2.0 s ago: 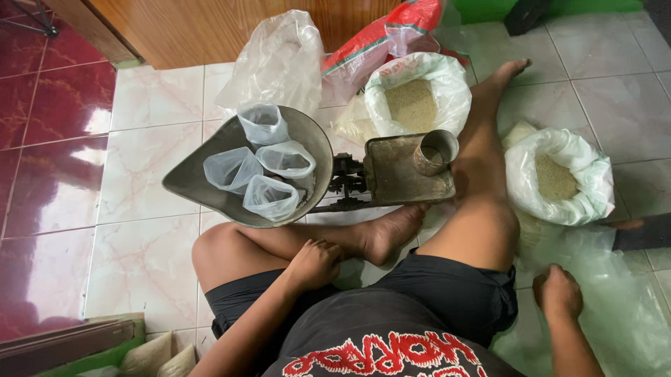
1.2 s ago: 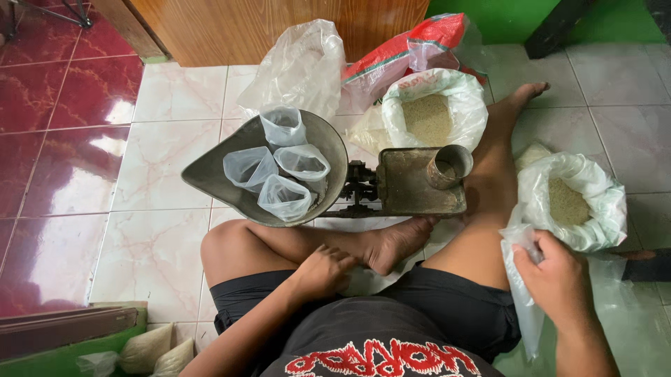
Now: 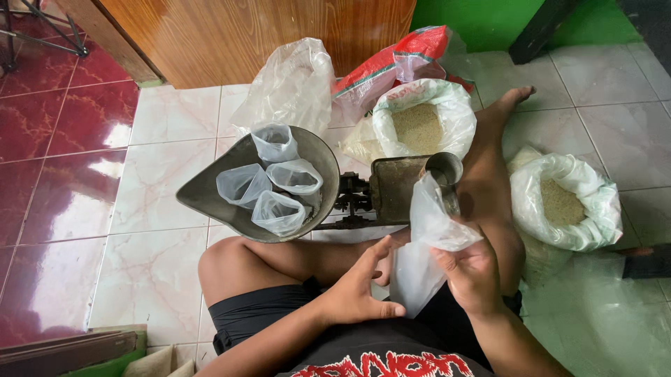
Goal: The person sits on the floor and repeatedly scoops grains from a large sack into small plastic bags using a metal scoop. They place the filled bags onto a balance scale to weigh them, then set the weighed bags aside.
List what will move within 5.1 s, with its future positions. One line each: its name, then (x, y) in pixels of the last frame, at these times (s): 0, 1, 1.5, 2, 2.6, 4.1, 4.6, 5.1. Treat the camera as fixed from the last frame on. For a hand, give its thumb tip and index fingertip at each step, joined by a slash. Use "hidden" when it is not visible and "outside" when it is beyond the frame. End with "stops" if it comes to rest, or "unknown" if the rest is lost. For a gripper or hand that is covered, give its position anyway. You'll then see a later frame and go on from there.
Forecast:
large clear plastic bag: (428, 246) (455, 285) (538, 273) (636, 300) (627, 332) stops
small clear plastic bag: hidden hidden hidden hidden (596, 275) (547, 227) (396, 262) (378, 271)
left hand: (400, 311)/(387, 239) (394, 297)/(397, 300) (396, 284)/(403, 269) (392, 283)/(401, 270) (366, 283)/(372, 269) (373, 277)/(378, 260) (367, 284)/(380, 259) (376, 288)/(370, 258)
right hand: (437, 251)/(445, 223) (480, 250)/(466, 234) (584, 260)/(592, 264) (614, 317)/(659, 327) (589, 290)/(595, 293) (569, 237)/(577, 228) (409, 254)/(414, 244) (378, 267)/(390, 267)

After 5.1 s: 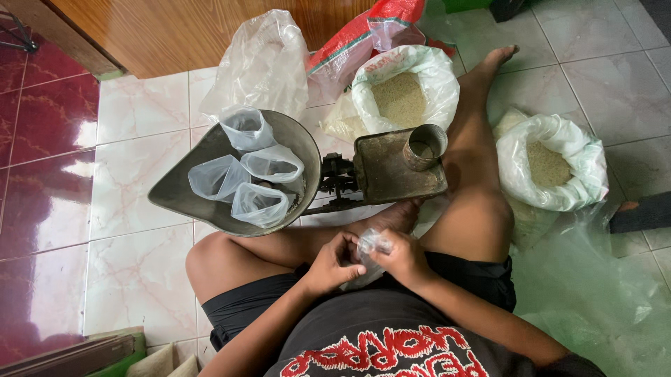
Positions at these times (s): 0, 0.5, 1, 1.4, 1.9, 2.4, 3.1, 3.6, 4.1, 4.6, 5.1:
left hand: (367, 272)/(359, 241) (346, 250)/(347, 241) (363, 254)/(359, 244) (366, 254)/(361, 251) (358, 249)/(357, 242) (350, 247)/(351, 234) (356, 255)/(363, 256) (347, 238)/(354, 235) (363, 249)/(359, 228) (346, 240)/(355, 240) (350, 253)/(351, 241)
right hand: (368, 250)/(380, 248) (369, 240)/(363, 245) (374, 237)/(386, 254) (385, 231)/(385, 252) (370, 235)/(368, 252) (370, 231)/(371, 244) (366, 229)/(362, 238) (370, 230)/(370, 238) (373, 227)/(376, 235) (371, 228)/(370, 232) (375, 226)/(373, 230)

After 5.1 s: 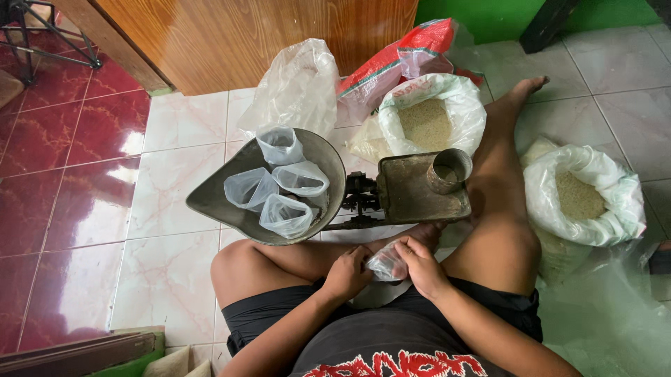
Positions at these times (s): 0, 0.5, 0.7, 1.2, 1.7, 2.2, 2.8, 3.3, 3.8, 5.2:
small clear plastic bag: (386, 264) (383, 249) (376, 247) (377, 253) (375, 253) (380, 260) (378, 279) (369, 265) (377, 279) (374, 247)
left hand: (369, 269)/(371, 257) (367, 264)/(371, 251) (374, 259)/(362, 270) (387, 270)/(362, 284) (370, 272)/(366, 249) (375, 281)/(373, 246) (370, 259)/(369, 246) (356, 250)/(348, 233) (369, 258)/(372, 253) (370, 247)/(367, 253)
right hand: (395, 244)/(393, 248) (377, 276)/(385, 258) (383, 263)/(384, 253) (383, 265)/(386, 244) (387, 271)/(378, 254) (401, 259)/(399, 243) (395, 255)/(375, 256) (393, 255)/(383, 251) (392, 253)/(382, 247) (388, 253)/(391, 240)

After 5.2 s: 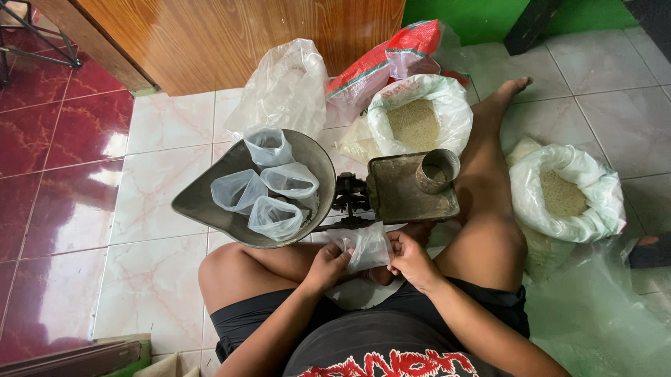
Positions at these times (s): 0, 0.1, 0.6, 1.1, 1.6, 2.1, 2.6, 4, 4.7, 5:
small clear plastic bag: (364, 248) (364, 248) (373, 249) (368, 261) (369, 252) (370, 277) (368, 280) (353, 291) (352, 290) (362, 287)
left hand: (361, 248)/(357, 254) (349, 245)/(346, 245) (354, 258)/(356, 244) (349, 245)/(351, 246) (337, 238)/(333, 239) (362, 275)/(365, 248) (348, 250)/(345, 245) (349, 255)/(348, 259) (345, 262)/(350, 253) (354, 263)/(355, 261)
right hand: (378, 253)/(381, 240) (383, 255)/(383, 239) (395, 241)/(390, 243) (383, 250)/(378, 235) (397, 243)/(387, 239) (385, 259)/(377, 257) (382, 262)/(374, 266) (367, 277)/(361, 285) (360, 279)/(356, 283) (378, 279)/(367, 281)

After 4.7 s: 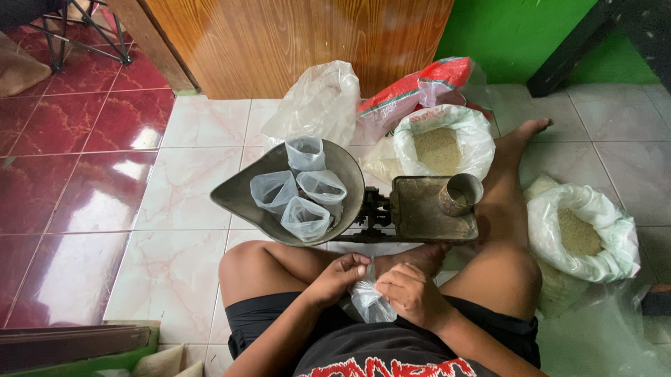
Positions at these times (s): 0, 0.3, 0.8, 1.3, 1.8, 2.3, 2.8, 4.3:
small clear plastic bag: (370, 297) (380, 295) (422, 242) (431, 231) (442, 239) (434, 252) (421, 274) (406, 223)
left hand: (364, 270)/(369, 263) (372, 272)/(373, 271) (390, 243)/(386, 232) (415, 247)/(428, 236) (393, 240)/(412, 207) (418, 251)/(416, 248) (402, 261)/(391, 262) (390, 236)/(394, 229)
right hand: (381, 286)/(377, 288) (398, 287)/(389, 287) (453, 225)/(448, 216) (462, 233)/(443, 228) (465, 252)/(449, 237) (459, 254)/(440, 238) (445, 262)/(436, 267) (419, 239)/(427, 236)

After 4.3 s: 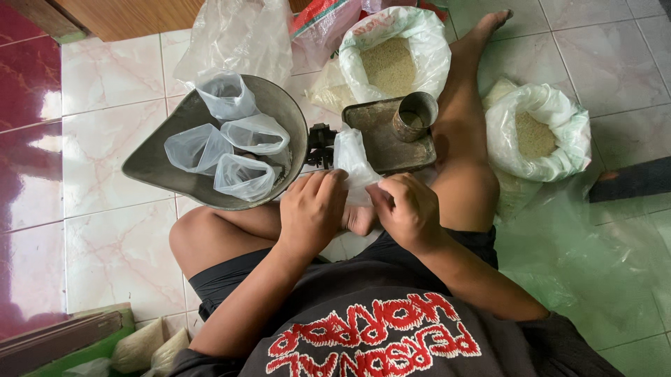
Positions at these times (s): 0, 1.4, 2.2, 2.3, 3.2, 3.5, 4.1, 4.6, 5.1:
small clear plastic bag: (354, 168) (351, 150) (358, 149) (356, 149) (356, 153) (355, 154) (357, 152) (352, 194) (367, 146)
left hand: (339, 185)/(342, 177) (339, 182)/(331, 184) (329, 170)/(323, 152) (327, 172)/(325, 150) (335, 171)/(317, 178) (334, 179)/(340, 171) (318, 180)/(326, 180) (330, 205)/(313, 204) (310, 200)/(295, 180)
right hand: (370, 183)/(378, 180) (379, 187)/(382, 173) (384, 167)/(382, 174) (381, 161)/(379, 167) (373, 165)/(388, 167) (369, 160)/(379, 159) (384, 168)/(374, 167) (412, 204)/(417, 152) (418, 118)/(417, 135)

